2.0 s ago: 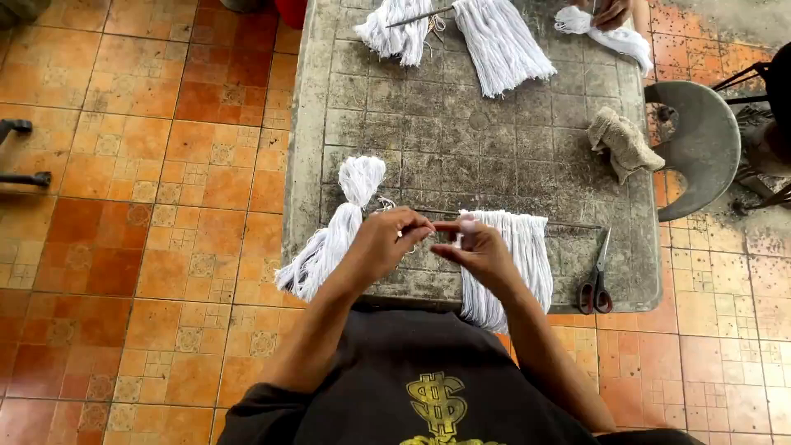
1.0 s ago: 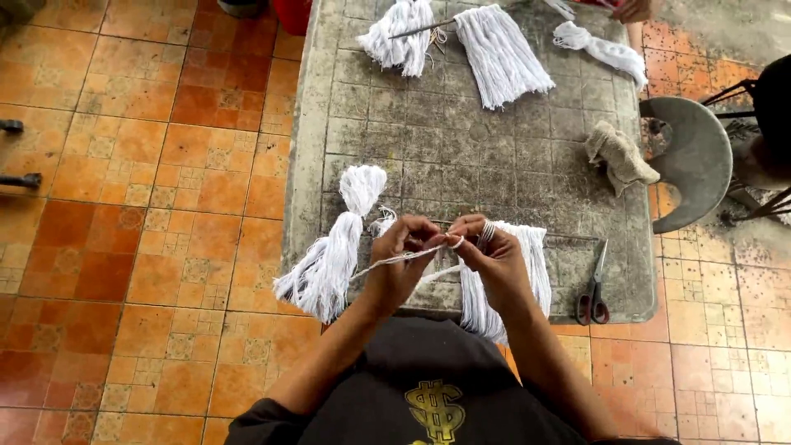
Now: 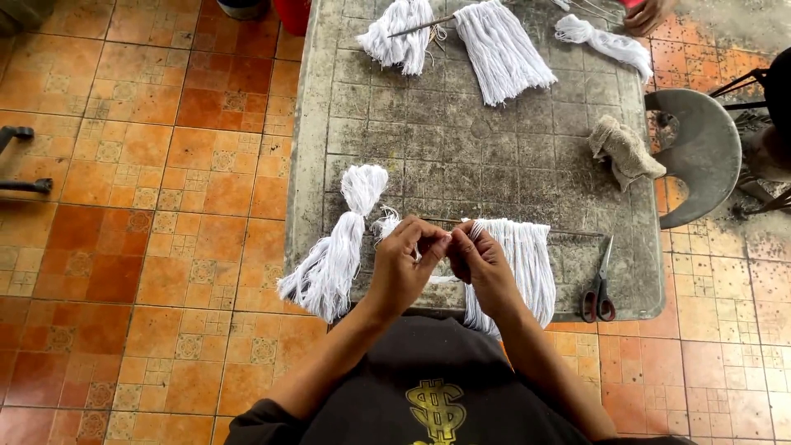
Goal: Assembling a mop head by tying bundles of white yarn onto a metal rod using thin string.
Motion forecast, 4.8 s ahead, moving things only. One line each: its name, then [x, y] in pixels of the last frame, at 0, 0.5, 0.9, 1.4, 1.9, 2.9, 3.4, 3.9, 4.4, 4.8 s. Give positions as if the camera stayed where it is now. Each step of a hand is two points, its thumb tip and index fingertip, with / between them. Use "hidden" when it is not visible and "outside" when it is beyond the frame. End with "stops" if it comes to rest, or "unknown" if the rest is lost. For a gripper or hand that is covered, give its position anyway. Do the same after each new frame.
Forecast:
small tangled ball of white string: [387, 225] [387, 225] [387, 225] [387, 225] [387, 225] [387, 225] [396, 238] [424, 228] [412, 230] [398, 241]
thin white tying string: [450, 235] [441, 237] [439, 244] [438, 247] [456, 248] [480, 247] [531, 266] [465, 245] [448, 238] [547, 248]
left hand: [449, 237]/[447, 239] [428, 225]/[429, 230] [430, 239]/[430, 244] [425, 246]/[421, 247] [455, 249]/[445, 240] [460, 270]/[458, 279] [395, 258]/[396, 234] [423, 242]/[417, 232] [412, 234]/[407, 228] [398, 242]/[393, 236]
right hand: [458, 233]/[450, 243] [454, 238]/[449, 245] [447, 242]/[440, 244] [447, 248]/[446, 250] [477, 229]/[472, 246] [513, 216]/[471, 204] [553, 245]/[539, 256] [442, 246]/[442, 238] [468, 234]/[473, 244] [640, 250]/[644, 269]

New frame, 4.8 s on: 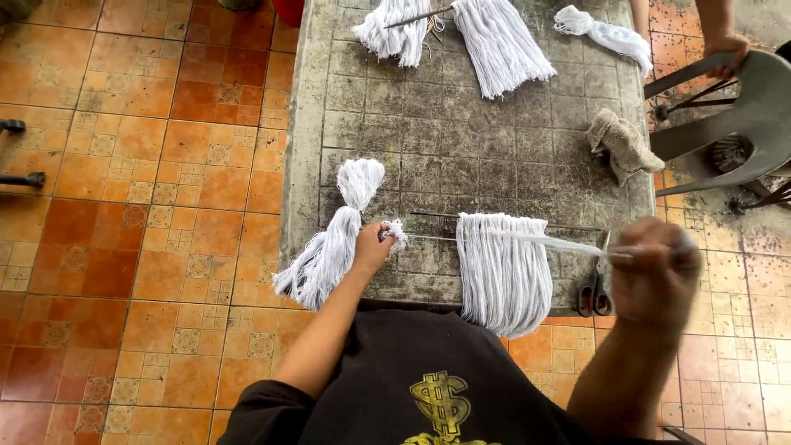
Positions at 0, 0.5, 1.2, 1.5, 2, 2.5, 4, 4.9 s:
thin white tying string: [544, 242] [588, 309] [455, 212] [449, 208] [447, 211] [466, 210] [468, 234] [454, 243]
left hand: [395, 236]/[390, 229] [406, 237]/[406, 218] [421, 203]/[429, 184] [414, 212]/[419, 200] [454, 235]/[446, 194] [409, 195]/[418, 213] [464, 228]/[457, 230] [454, 209]/[461, 211]
right hand: [638, 244]/[641, 263] [613, 273]/[606, 282] [483, 214]/[480, 226] [490, 196]/[484, 209] [453, 213]/[451, 211] [543, 222]/[535, 225] [477, 232]/[468, 247] [457, 249]/[447, 263]

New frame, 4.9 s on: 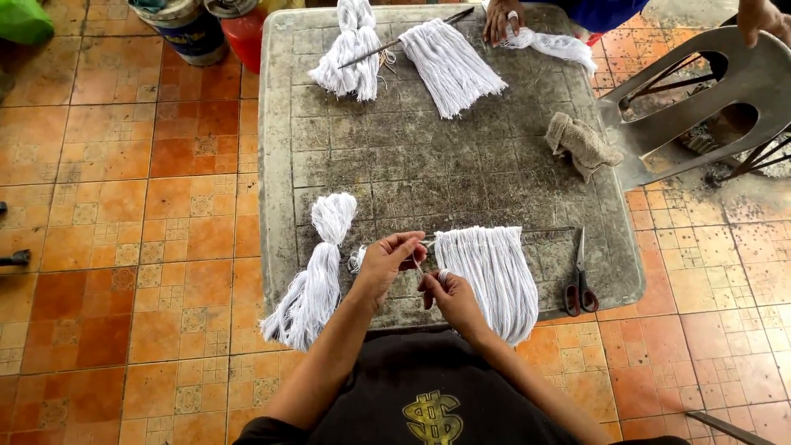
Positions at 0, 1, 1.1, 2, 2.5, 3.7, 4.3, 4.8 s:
thin white tying string: [420, 268] [456, 248] [451, 244] [439, 263] [443, 266] [447, 262] [454, 257] [484, 234]
left hand: [414, 236]/[422, 236] [449, 257]/[448, 247] [453, 250]/[450, 232] [430, 259]/[431, 263] [423, 252]/[420, 257] [445, 257]/[442, 258] [452, 265]/[447, 239] [381, 247]/[388, 247]
right hand: [425, 273]/[417, 288] [464, 243]/[454, 240] [454, 252]/[445, 248] [467, 246]/[449, 236] [486, 233]/[473, 227] [449, 257]/[442, 246] [448, 261]/[448, 251] [576, 218]/[578, 219]

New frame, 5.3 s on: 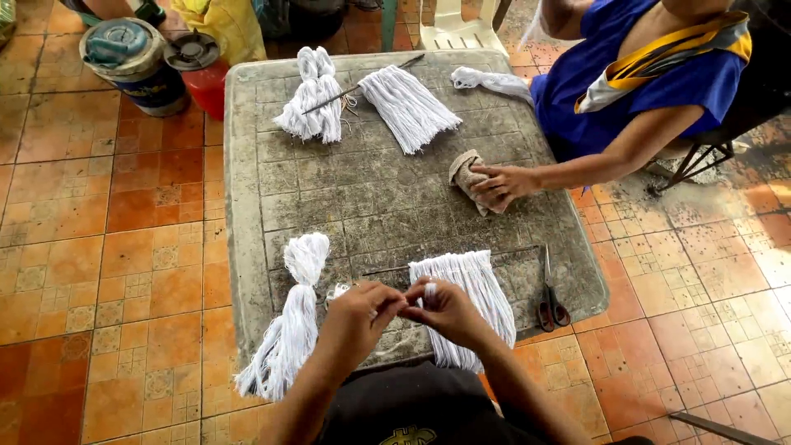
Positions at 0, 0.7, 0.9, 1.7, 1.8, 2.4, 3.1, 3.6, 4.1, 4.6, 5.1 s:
thin white tying string: [412, 297] [381, 273] [383, 284] [722, 366] [786, 386] outside outside outside outside outside outside
left hand: [398, 300]/[401, 303] [357, 276]/[358, 281] [372, 282]/[369, 287] [740, 378]/[746, 379] outside outside outside outside outside outside outside
right hand: [400, 313]/[402, 308] [395, 279]/[399, 280] [382, 303]/[385, 281] [759, 395]/[753, 396] outside outside outside outside outside outside outside/[789, 277]

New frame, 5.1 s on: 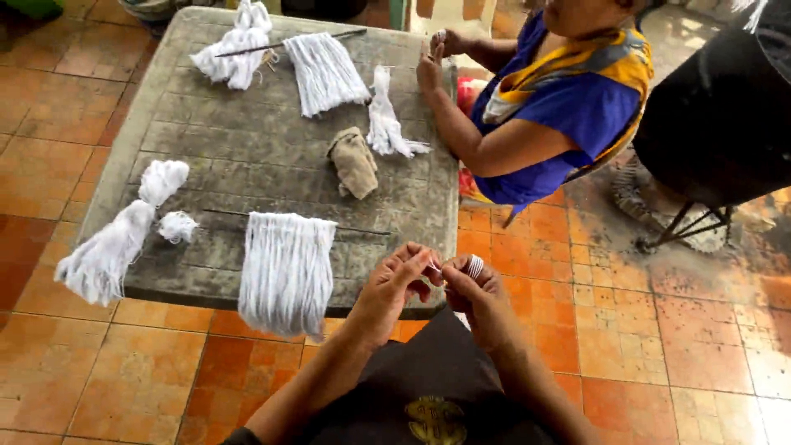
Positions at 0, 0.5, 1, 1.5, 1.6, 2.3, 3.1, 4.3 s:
thin white tying string: [435, 266] [365, 246] [383, 246] [352, 249] [325, 244] [241, 222] [179, 230] [231, 230]
left hand: [424, 254]/[431, 268] [217, 204]/[220, 188] [368, 240]/[369, 247] [338, 238]/[342, 249] [304, 229]/[313, 242] [222, 226]/[225, 232] [180, 224]/[176, 223] [220, 244]/[223, 235]
right hand: [446, 269]/[443, 277] [382, 242]/[379, 251] [392, 239]/[383, 251] [363, 249]/[363, 253] [343, 243]/[342, 249] [232, 225]/[238, 215] [181, 222]/[185, 246] [245, 210]/[223, 197]

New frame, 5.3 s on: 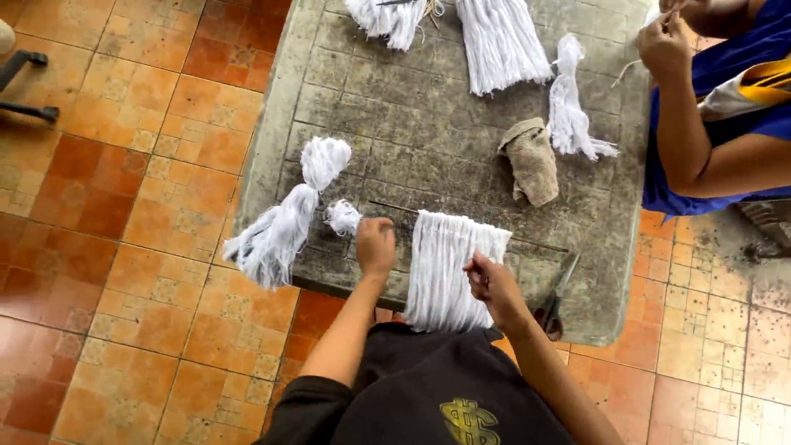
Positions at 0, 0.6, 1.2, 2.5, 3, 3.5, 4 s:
small tangled ball of white string: [342, 218] [395, 244] [367, 245] [360, 228] [363, 224] [341, 232] [341, 232]
thin white tying string: [480, 268] [439, 253] [435, 244] [544, 297] [424, 244] [464, 255] [426, 259]
left hand: [389, 234]/[388, 228] [382, 244]/[383, 237] [356, 241]/[357, 240] [350, 226]/[353, 224] [360, 216]/[368, 211] [355, 226]/[357, 213] [405, 265]/[427, 264]
right hand: [480, 253]/[466, 267] [428, 251]/[426, 246] [421, 239]/[422, 239] unknown

